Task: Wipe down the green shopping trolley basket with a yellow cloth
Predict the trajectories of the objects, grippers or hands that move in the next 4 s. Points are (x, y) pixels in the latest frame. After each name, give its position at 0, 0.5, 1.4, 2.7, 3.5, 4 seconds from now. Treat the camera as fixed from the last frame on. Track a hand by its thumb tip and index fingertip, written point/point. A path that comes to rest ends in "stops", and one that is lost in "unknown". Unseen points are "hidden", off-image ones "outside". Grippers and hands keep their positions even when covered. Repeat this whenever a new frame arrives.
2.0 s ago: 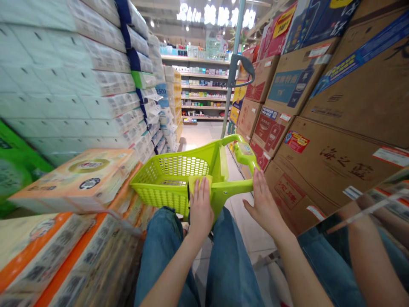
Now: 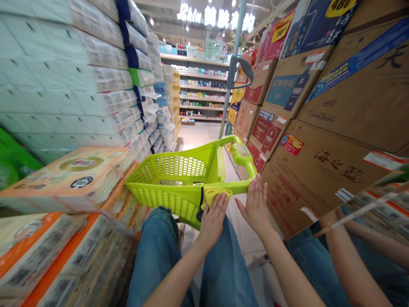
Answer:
yellow cloth with dark trim: (214, 198) (211, 196) (207, 198) (215, 197) (209, 200) (236, 174)
left hand: (217, 214)/(229, 199) (213, 212)/(223, 197) (209, 215)/(220, 200) (219, 210)/(230, 196) (212, 213)/(223, 197) (246, 189)/(251, 168)
right hand: (238, 197)/(252, 180) (246, 199)/(254, 181) (240, 199)/(254, 181) (238, 202)/(253, 182) (235, 203)/(255, 182) (245, 210)/(259, 185)

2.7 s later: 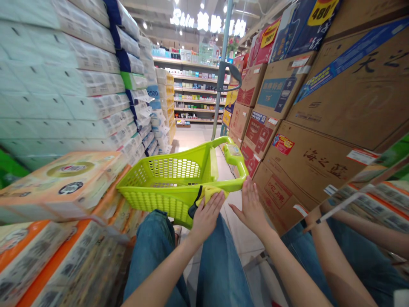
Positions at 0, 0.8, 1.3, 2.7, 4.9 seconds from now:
yellow cloth with dark trim: (208, 198) (203, 201) (228, 175) (240, 191) hidden
left hand: (213, 211)/(223, 197) (206, 214)/(217, 198) (237, 189)/(242, 168) (239, 186)/(234, 184) unknown
right hand: (232, 202)/(244, 182) (228, 203)/(246, 181) (237, 210)/(249, 185) (239, 191)/(235, 181) unknown

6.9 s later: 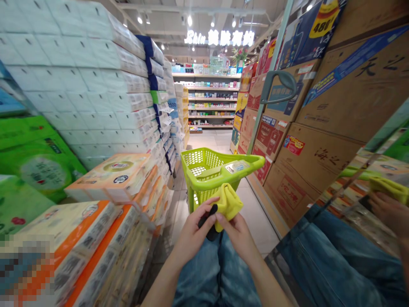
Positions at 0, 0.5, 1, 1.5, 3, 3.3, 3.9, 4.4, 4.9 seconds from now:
yellow cloth with dark trim: (224, 207) (212, 214) (207, 217) (211, 217) (213, 207) (214, 207) (228, 219) (220, 211) (208, 205)
left hand: (214, 214)/(217, 209) (184, 201)/(184, 196) (181, 190)/(179, 186) (171, 199)/(160, 202) (162, 201)/(159, 193) (169, 210)/(161, 190) (170, 217)/(175, 210) (162, 216)/(163, 197) (174, 224)/(158, 197)
right hand: (219, 215)/(216, 203) (241, 202)/(239, 192) (233, 213)/(227, 210) (253, 205)/(262, 203) (263, 193)/(264, 186) (261, 199)/(265, 185) (279, 201)/(279, 184) (266, 187)/(265, 172) (252, 188)/(259, 172)

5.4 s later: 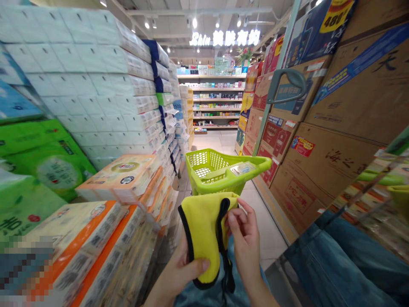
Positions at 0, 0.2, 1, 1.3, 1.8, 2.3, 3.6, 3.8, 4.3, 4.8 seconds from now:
yellow cloth with dark trim: (208, 235) (206, 240) (210, 217) (214, 228) (213, 216) (219, 180) (220, 183) (237, 177) (234, 179) (233, 178)
left hand: (208, 258)/(203, 214) (200, 271)/(204, 222) (210, 229)/(199, 210) (207, 217)/(198, 206) (202, 202)/(191, 198) (212, 187)/(207, 168) (207, 203)/(207, 184) stops
right hand: (229, 216)/(236, 199) (229, 216)/(230, 202) (217, 244)/(209, 224) (213, 237)/(215, 220) (224, 227)/(228, 202) (215, 192)/(217, 175) (224, 200)/(215, 180) (236, 195)/(231, 174) (233, 196)/(227, 174) (232, 196)/(227, 175)

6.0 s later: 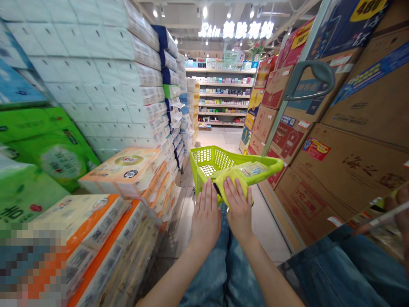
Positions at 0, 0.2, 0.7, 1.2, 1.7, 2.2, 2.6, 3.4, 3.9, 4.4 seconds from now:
yellow cloth with dark trim: (231, 184) (248, 179) (245, 181) (247, 180) (246, 181) (232, 182) (243, 183) (249, 184) (246, 183) (231, 186)
right hand: (235, 202)/(227, 180) (244, 198)/(241, 174) (243, 199)/(236, 175) (243, 196)/(233, 175) (242, 199)/(236, 175) (237, 205)/(231, 180) (241, 205)/(239, 181) (244, 204)/(245, 181) (243, 205)/(241, 179) (239, 203)/(225, 178)

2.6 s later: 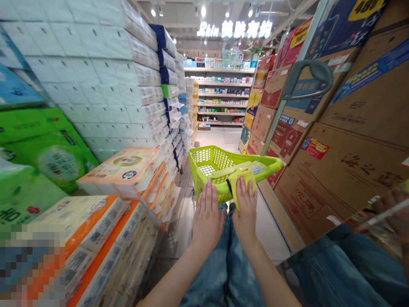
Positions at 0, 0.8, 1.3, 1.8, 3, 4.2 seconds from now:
yellow cloth with dark trim: (242, 183) (249, 184) (245, 183) (231, 187) (229, 190) (230, 192)
right hand: (240, 206)/(239, 181) (243, 205)/(244, 182) (242, 206)/(240, 180) (238, 203)/(225, 179) (234, 206)/(225, 186) (236, 208)/(231, 191)

